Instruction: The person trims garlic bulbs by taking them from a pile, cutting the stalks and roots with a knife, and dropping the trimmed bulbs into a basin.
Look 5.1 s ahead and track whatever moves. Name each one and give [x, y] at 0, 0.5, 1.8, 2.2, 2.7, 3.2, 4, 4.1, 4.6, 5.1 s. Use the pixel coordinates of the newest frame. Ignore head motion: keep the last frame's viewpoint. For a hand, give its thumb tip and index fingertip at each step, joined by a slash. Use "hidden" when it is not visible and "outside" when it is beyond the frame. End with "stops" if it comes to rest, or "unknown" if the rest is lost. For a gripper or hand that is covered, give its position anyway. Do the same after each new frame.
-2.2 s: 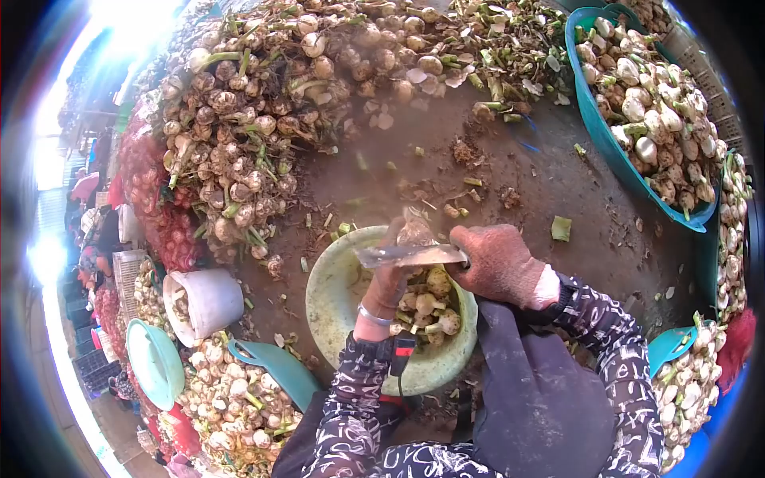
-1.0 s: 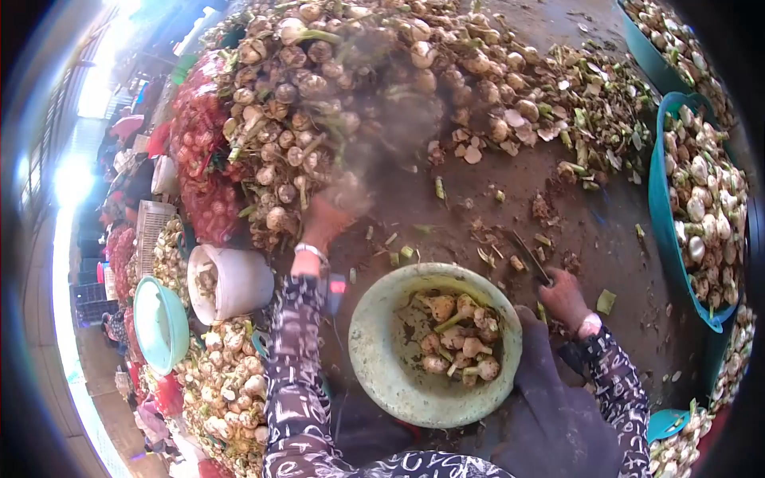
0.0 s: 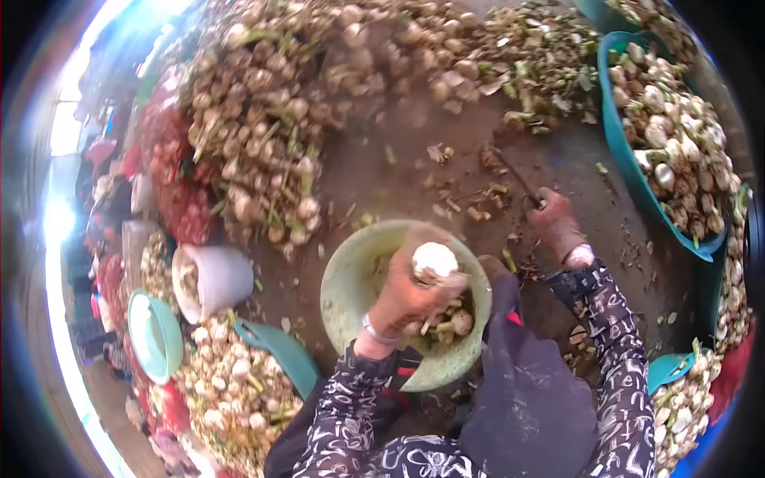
metal knife: [518, 178] [505, 170] [493, 191] [473, 174] [452, 241] [523, 182] [413, 191] [410, 204] [440, 201] [473, 199]
garlic bulb: [434, 262] [409, 230] hidden hidden hidden hidden hidden hidden hidden hidden
garlic bulb: hidden hidden [417, 227] [463, 229] [440, 226] [437, 281] hidden hidden hidden hidden
garlic bulb: hidden hidden [333, 168] [333, 168] [333, 168] [333, 168] [403, 179] [408, 191] [437, 228] [411, 215]
left hand: [464, 284]/[445, 256] [399, 221]/[413, 218] [426, 226]/[419, 214] [482, 246]/[462, 205] [455, 252]/[447, 229] [435, 304]/[444, 253] [417, 194]/[413, 177] [426, 205]/[422, 195] [462, 248]/[446, 214] [404, 221]/[410, 211]
right hand: [529, 210]/[533, 202] [486, 194]/[486, 188] [498, 219]/[505, 212] [471, 202]/[472, 203] [480, 249]/[496, 237] [532, 201]/[542, 193] [444, 207]/[457, 195] [442, 215]/[456, 201] [531, 204]/[533, 195] [463, 200]/[469, 197]

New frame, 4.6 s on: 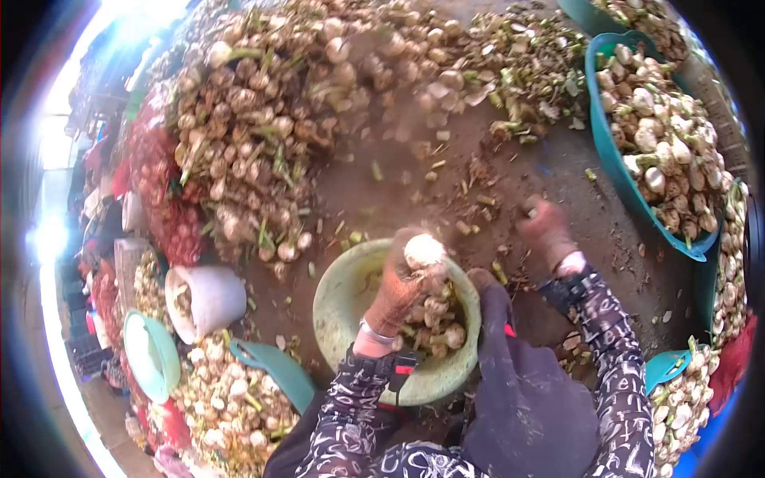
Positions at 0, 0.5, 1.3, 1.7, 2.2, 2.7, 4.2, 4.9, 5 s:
metal knife: [427, 223] [460, 220] [461, 219] [391, 255] [491, 218] hidden [469, 209] [439, 261] [437, 263]
garlic bulb: [424, 252] [399, 237] hidden hidden hidden hidden hidden hidden hidden
garlic bulb: [304, 240] [304, 240] [315, 235] [386, 242] [395, 246] [409, 288] hidden hidden hidden
garlic bulb: hidden hidden hidden hidden hidden hidden [428, 258] [429, 242] [426, 244]
left hand: [450, 272]/[433, 237] [391, 244]/[398, 233] [326, 237]/[312, 221] [408, 256]/[396, 233] [417, 243]/[391, 223] [418, 304]/[420, 268] [459, 264]/[438, 235] [452, 271]/[450, 254] [452, 271]/[448, 252]
right hand: [520, 218]/[521, 207] [450, 223]/[456, 218] [478, 241]/[481, 231] [431, 262]/[437, 243] [502, 246]/[503, 239] [483, 252]/[482, 245] [458, 216]/[469, 208] [468, 276]/[486, 259] [465, 271]/[481, 256]

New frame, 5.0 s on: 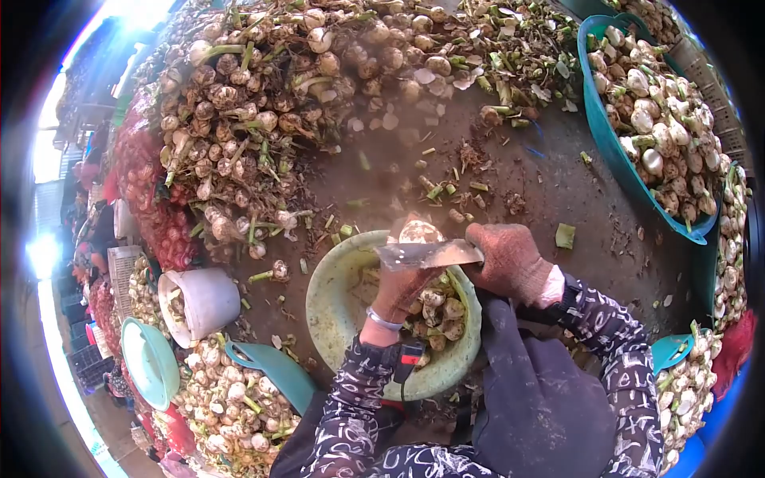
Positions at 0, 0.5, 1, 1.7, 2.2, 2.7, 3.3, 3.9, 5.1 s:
metal knife: [430, 253] [506, 197] [451, 203] [396, 257] [475, 207] [467, 210] [426, 217] [473, 192] [444, 220]
garlic bulb: [418, 234] [416, 306] hidden hidden hidden hidden hidden hidden hidden
garlic bulb: [286, 219] [286, 219] [295, 212] [382, 241] [382, 235] [414, 291] hidden hidden hidden
garlic bulb: hidden hidden hidden [312, 222] [312, 222] [312, 222] [337, 219] [398, 266] hidden
left hand: [446, 261]/[442, 241] [360, 275]/[354, 241] [290, 210]/[293, 210] [396, 262]/[395, 253] [408, 231]/[384, 217] [407, 288]/[406, 261] [346, 223]/[346, 208] [414, 288]/[396, 245] [299, 264]/[282, 254]
right hand: [460, 261]/[476, 244] [518, 223]/[525, 215] [469, 228]/[476, 215] [432, 258]/[431, 233] [489, 235]/[491, 226] [479, 235]/[479, 225] [429, 232]/[436, 223] [491, 209]/[493, 200] [458, 242]/[460, 227]

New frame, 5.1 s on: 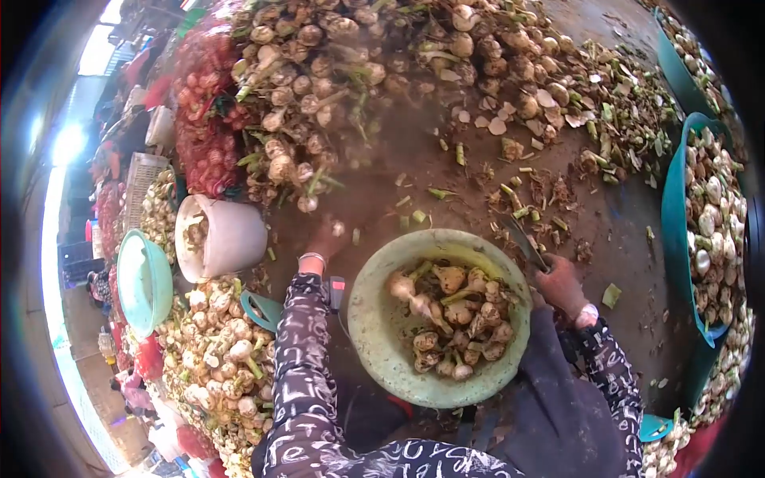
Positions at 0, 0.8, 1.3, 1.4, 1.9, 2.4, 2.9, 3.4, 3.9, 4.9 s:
metal knife: [527, 245] [516, 250] [549, 231] [544, 229] [548, 240] [532, 242] [515, 235] [559, 216] [516, 283] [574, 238]
garlic bulb: [336, 228] [461, 259] [446, 230] [435, 237] [465, 296] [465, 296] hidden hidden hidden hidden
garlic bulb: [307, 203] [307, 203] [307, 203] [307, 203] [307, 203] [339, 223] [470, 259] [518, 249] [504, 260] [464, 307]
left hand: [352, 233]/[335, 216] [514, 289]/[507, 262] [494, 251]/[481, 229] [467, 244]/[468, 231] [429, 263]/[421, 229] [327, 205]/[330, 204] [490, 253]/[477, 245] [536, 271]/[519, 235] [509, 278]/[513, 253] [406, 232]/[387, 210]
right hand: [535, 271]/[537, 256] [527, 263]/[537, 254] [549, 264]/[550, 258] [546, 254]/[550, 250] [558, 270]/[558, 259] [543, 267]/[545, 257] [522, 255]/[531, 250] [543, 253]/[546, 238] [545, 305]/[560, 291] [578, 265]/[582, 256]

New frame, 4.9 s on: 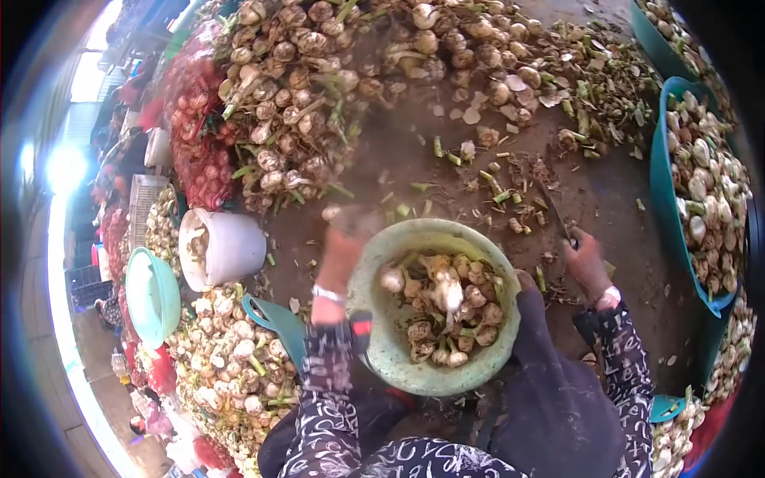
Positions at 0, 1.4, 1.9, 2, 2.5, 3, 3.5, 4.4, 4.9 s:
metal knife: [556, 216] [558, 212] [495, 218] [523, 221] [519, 226] [452, 227] [475, 254] [534, 221] [527, 223]
garlic bulb: [332, 214] [485, 241] [458, 234] [471, 267] hidden hidden hidden hidden hidden
garlic bulb: hidden hidden hidden hidden [326, 166] [438, 207] [463, 232] [458, 226] [476, 232]
left hand: [383, 224]/[367, 205] [490, 248]/[467, 215] [446, 239]/[461, 214] [479, 288]/[473, 249] [337, 166]/[316, 162] [456, 226]/[450, 200] [469, 252]/[469, 234] [482, 232]/[462, 206] [457, 219]/[475, 206]
right hand: [562, 243]/[566, 233] [568, 243]/[568, 235] [516, 240]/[524, 236] [533, 250]/[535, 245] [528, 253]/[529, 244] [486, 245]/[499, 235] [504, 268]/[516, 249] [541, 256]/[539, 246] [536, 247]/[534, 240]

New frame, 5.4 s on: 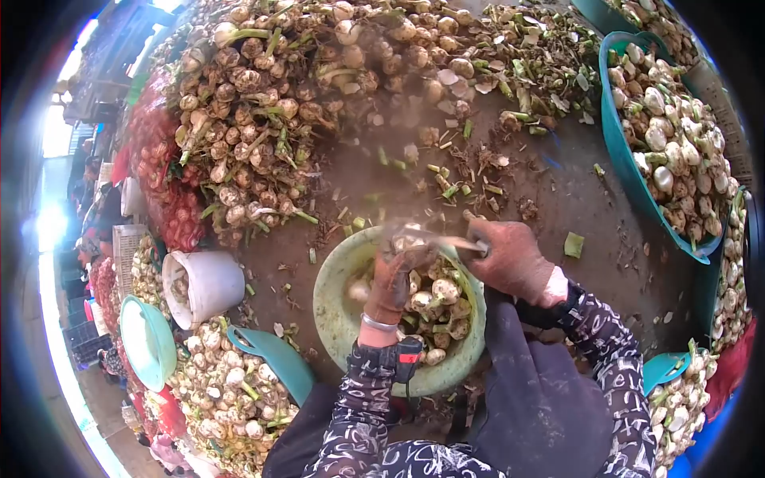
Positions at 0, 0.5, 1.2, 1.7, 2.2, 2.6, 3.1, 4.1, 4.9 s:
metal knife: [440, 239] [453, 225] [465, 211] [383, 254] [486, 204] [454, 228] [450, 207] [429, 252] [431, 246]
garlic bulb: [409, 238] [426, 270] hidden hidden hidden hidden hidden hidden hidden
garlic bulb: hidden hidden [302, 203] [379, 238] [378, 236] [394, 239] hidden hidden hidden
garlic bulb: hidden hidden hidden [289, 257] [289, 257] [289, 257] [304, 238] [415, 231] [413, 236]
left hand: [407, 247]/[412, 230] [445, 288]/[423, 252] [304, 206]/[301, 191] [397, 255]/[385, 231] [390, 235]/[386, 226] [377, 238]/[404, 219] [313, 235]/[313, 229] [418, 249]/[420, 230] [440, 252]/[435, 237]
right hand: [464, 253]/[475, 241] [506, 220]/[513, 211] [482, 232]/[483, 218] [422, 259]/[423, 237] [499, 233]/[502, 223] [465, 236]/[470, 228] [460, 227]/[463, 217] [458, 266]/[470, 246] [457, 249]/[464, 233]

